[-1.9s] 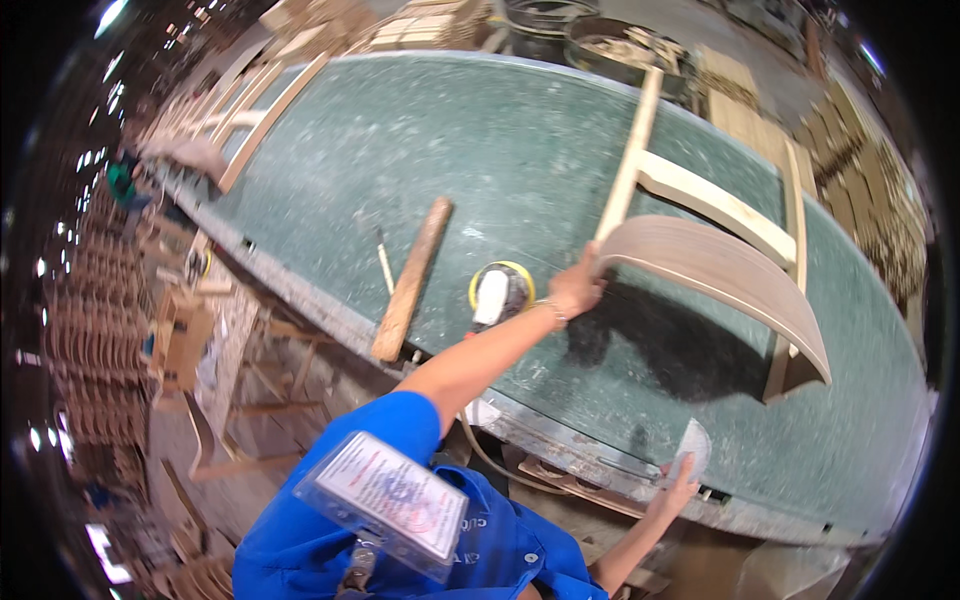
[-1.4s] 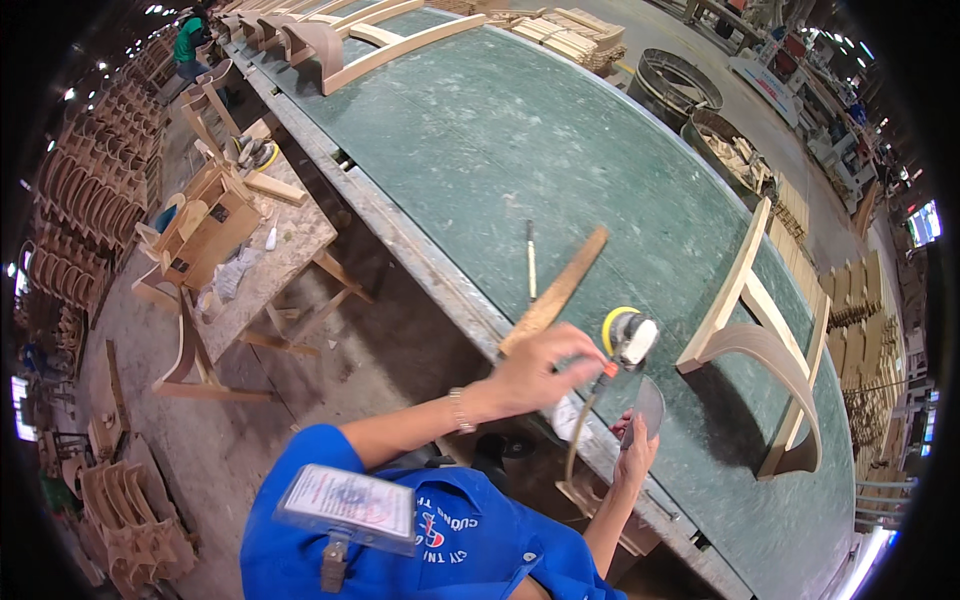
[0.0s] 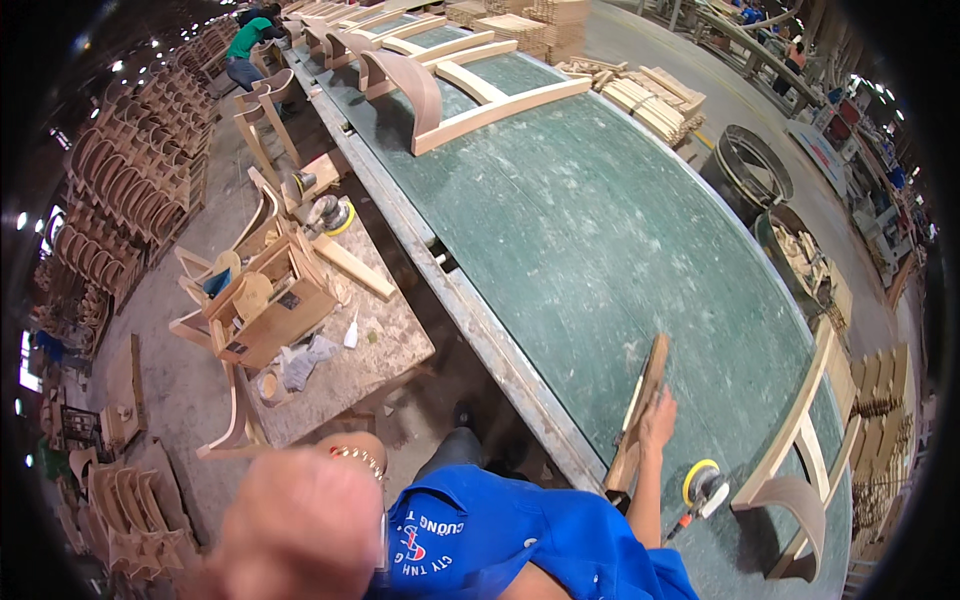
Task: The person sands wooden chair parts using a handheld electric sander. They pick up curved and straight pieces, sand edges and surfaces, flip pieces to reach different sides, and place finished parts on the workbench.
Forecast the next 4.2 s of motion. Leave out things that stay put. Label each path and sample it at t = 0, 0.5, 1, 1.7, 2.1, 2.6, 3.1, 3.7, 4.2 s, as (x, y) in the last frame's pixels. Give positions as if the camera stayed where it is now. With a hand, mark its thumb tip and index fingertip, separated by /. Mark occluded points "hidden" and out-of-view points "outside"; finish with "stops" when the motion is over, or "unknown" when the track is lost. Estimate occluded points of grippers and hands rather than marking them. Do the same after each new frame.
wooden chair back frame: (458, 87) (458, 87) (456, 75) (531, 113) (514, 160) (508, 165) (503, 162) (497, 201) (498, 229)
orbital sander with yellow pad: (705, 487) (705, 487) (705, 487) (705, 487) (712, 492) (737, 418) (565, 57) (494, 110) (454, 143)
gray sandpaper disc: hidden (691, 383) (678, 412) hidden hidden (743, 389) (710, 301) (531, 64) (486, 108)
left hand: outside (426, 189)/(423, 181) (437, 129)/(427, 134) (542, 174)/(544, 146) (404, 130)/(491, 125) (407, 131)/(492, 131) (415, 119)/(501, 116) (409, 117)/(485, 105) (403, 133)/(486, 126)
right hand: (657, 395)/(672, 379) (690, 377)/(686, 375) (681, 418)/(665, 422) (714, 516)/(731, 516) (714, 490)/(752, 477) (754, 418)/(754, 407) (560, 74)/(620, 16) (511, 147)/(485, 68) (478, 209)/(431, 131)

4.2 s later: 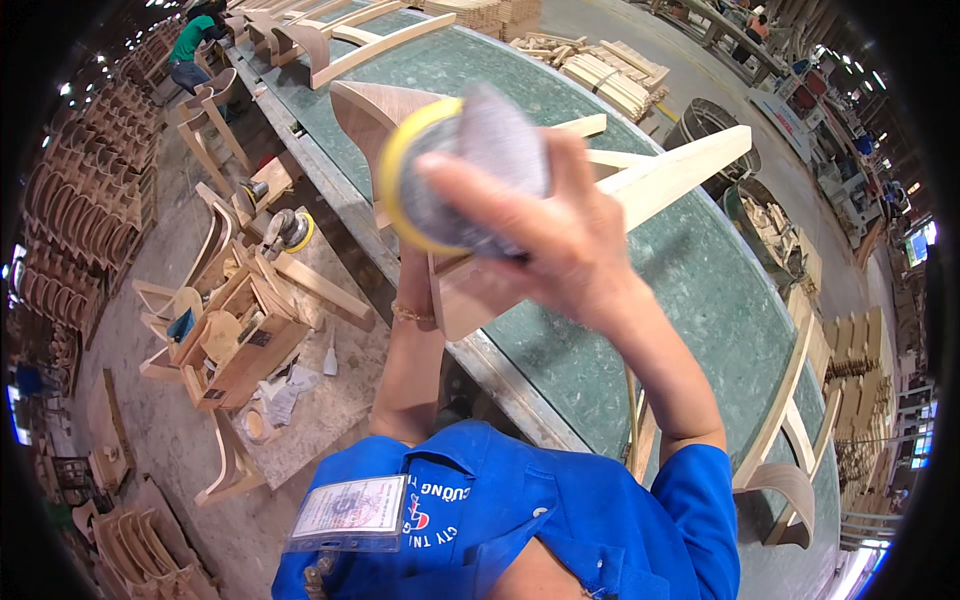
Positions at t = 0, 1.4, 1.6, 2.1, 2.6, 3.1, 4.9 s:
wooden chair back frame: (502, 262) (521, 202) (527, 200) (534, 200) (539, 198) (531, 192) (596, 222)
orbital sander with yellow pad: (458, 177) (598, 284) (535, 321) (523, 347) (521, 326) (518, 316) (619, 382)
gray sandpaper disc: (502, 138) (659, 258) (578, 329) (555, 359) (548, 338) (558, 324) hidden
left hand: (388, 160)/(484, 142) (405, 159)/(507, 150) (406, 154)/(507, 147) (407, 150)/(507, 143) (411, 148)/(507, 142) (411, 145)/(508, 138) (417, 150)/(449, 140)
right hand: (490, 257)/(438, 176) (613, 316)/(628, 252) (550, 379)/(529, 341) (545, 411)/(510, 379) (546, 391)/(507, 356) (541, 385)/(513, 338) (631, 396)/(612, 387)

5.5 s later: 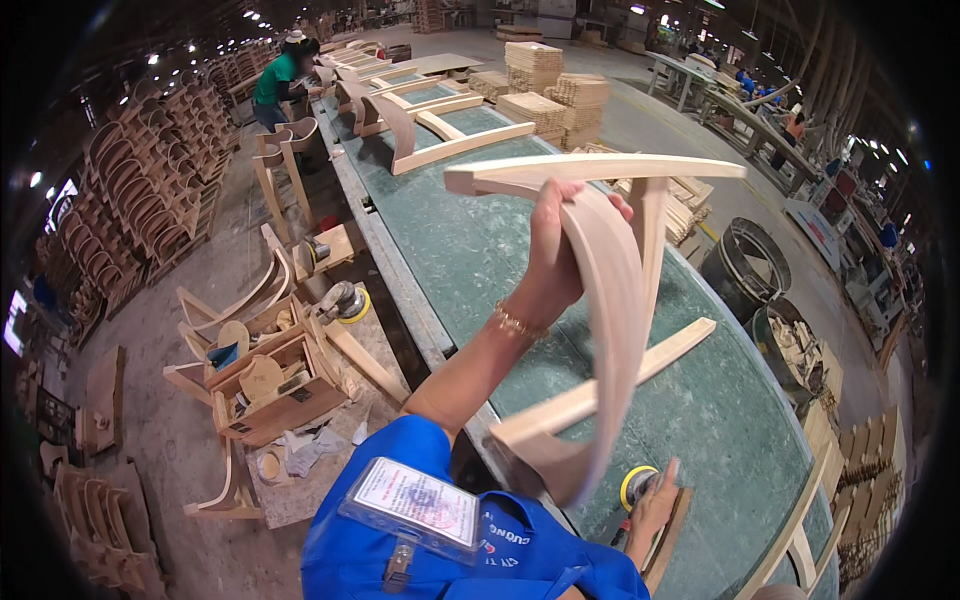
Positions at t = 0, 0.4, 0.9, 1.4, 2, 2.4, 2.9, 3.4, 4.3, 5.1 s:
wooden chair back frame: (622, 285) (638, 291) (634, 323) (608, 371) (603, 365) (624, 401) (666, 358) (613, 319) (598, 297) (588, 290)
orbital sander with yellow pad: (643, 489) (648, 489) (735, 421) (576, 279) (693, 359) (618, 340) (792, 410) (669, 462) (616, 374) (655, 359)
gray sandpaper disc: hidden (668, 481) (784, 398) (596, 189) (729, 287) (624, 240) (832, 373) (693, 447) (630, 354) (668, 342)
left hand: (566, 181)/(605, 190) (576, 319)/(604, 265) (576, 403)/(605, 338) (588, 425)/(615, 367) (586, 435)/(614, 371) (589, 449)/(614, 395) (603, 434)/(623, 359) (526, 217)/(563, 204) (516, 188)/(539, 175) (527, 144)/(561, 146)
right hand: (656, 480)/(673, 460) (639, 492)/(671, 466) (719, 445)/(766, 390) (575, 272)/(549, 191) (676, 354)/(674, 284) (595, 335)/(567, 264) (774, 412)/(812, 356) (658, 468)/(687, 434) (601, 370)/(614, 345) (644, 357)/(656, 333)

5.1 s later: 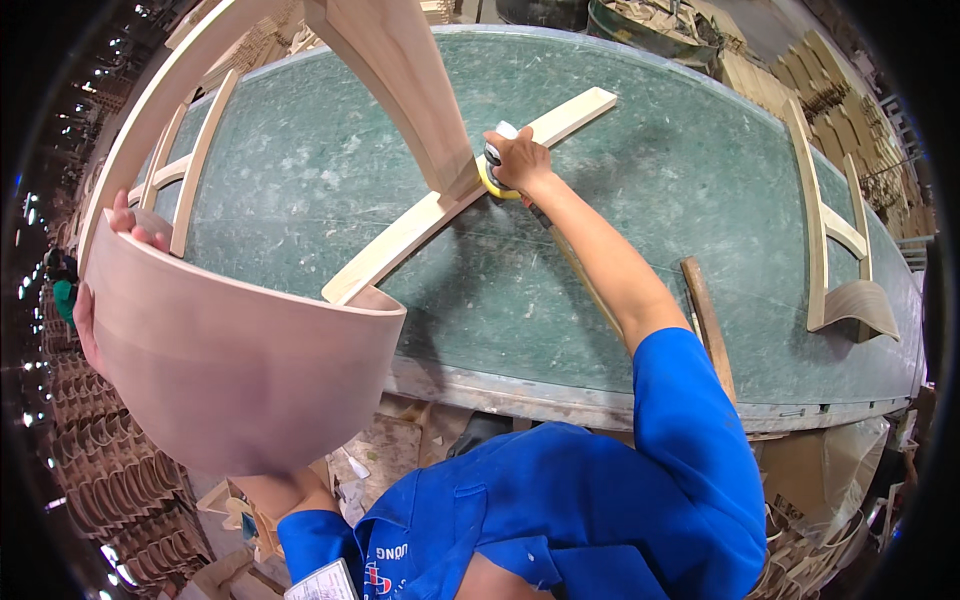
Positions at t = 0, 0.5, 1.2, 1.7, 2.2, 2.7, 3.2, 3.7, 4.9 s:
wooden chair back frame: (315, 240) (325, 184) (294, 160) (317, 163) (342, 180) (565, 276) (513, 273) (405, 44) (385, 24)
orbital sander with yellow pad: (504, 168) (459, 297) (468, 149) (488, 304) (619, 290) (667, 353) (667, 353) (667, 353) (645, 304)
gray sandpaper disc: (504, 133) (468, 256) (503, 138) (505, 278) (614, 279) (643, 310) (680, 353) (680, 353) (658, 299)
left hand: (88, 291)/(125, 197) (100, 159)/(140, 109) (109, 152)/(150, 104) (92, 160)/(128, 109) (86, 228)/(107, 160) unknown
right hand: (496, 168)/(485, 132) (463, 300)/(451, 237) (472, 162)/(502, 125) (499, 327)/(489, 277) (576, 300)/(590, 271) (658, 330)/(653, 295) (871, 166)/(863, 106) outside (643, 290)/(669, 254)

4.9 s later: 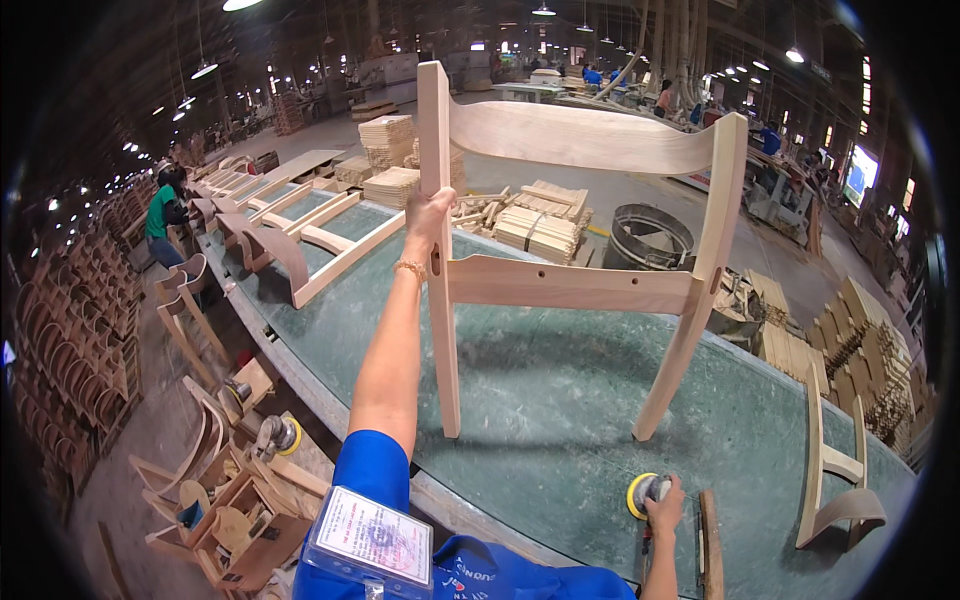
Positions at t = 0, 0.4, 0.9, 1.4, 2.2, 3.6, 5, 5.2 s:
wooden chair back frame: (573, 262) (596, 329) (614, 508) outside outside outside stops
orbital sander with yellow pad: (650, 496) (680, 500) (680, 500) (680, 500) hidden (688, 500) outside outside
gray sandpaper disc: (662, 487) (693, 502) (693, 502) (693, 502) hidden hidden outside (435, 599)
left hand: (450, 191)/(450, 196) (424, 245)/(427, 236) (256, 433)/(254, 357) outside/(219, 596) outside outside outside outside
right hand: (647, 500)/(675, 474) (795, 371)/(800, 351) (913, 372)/(903, 334) unknown

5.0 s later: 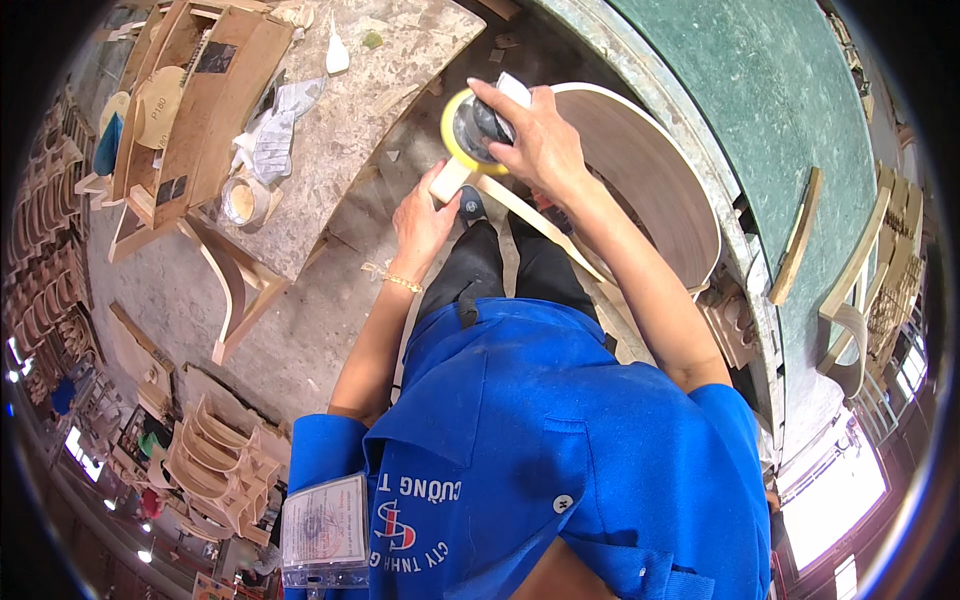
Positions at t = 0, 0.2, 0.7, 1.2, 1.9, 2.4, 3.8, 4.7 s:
orbital sander with yellow pad: (483, 129) (487, 110) (449, 130) (406, 154) (680, 365) (691, 338) (686, 374) (683, 406)
gray sandpaper disc: (513, 90) (527, 77) (571, 111) (747, 274) (722, 377) (743, 358) (721, 382) (714, 408)
left hand: (459, 194)/(443, 160) (460, 193)/(443, 159) (453, 193)/(440, 168) (415, 186)/(408, 168) (441, 143)/(424, 142) (438, 142)/(427, 144) (438, 135)/(431, 141) (441, 147)/(440, 130)
right hand: (498, 144)/(476, 84) (498, 131)/(481, 70) (472, 145)/(455, 86) (460, 168)/(435, 128) (654, 374)/(686, 355) (674, 346)/(707, 327) (662, 374)/(695, 351) (656, 394)/(697, 373)

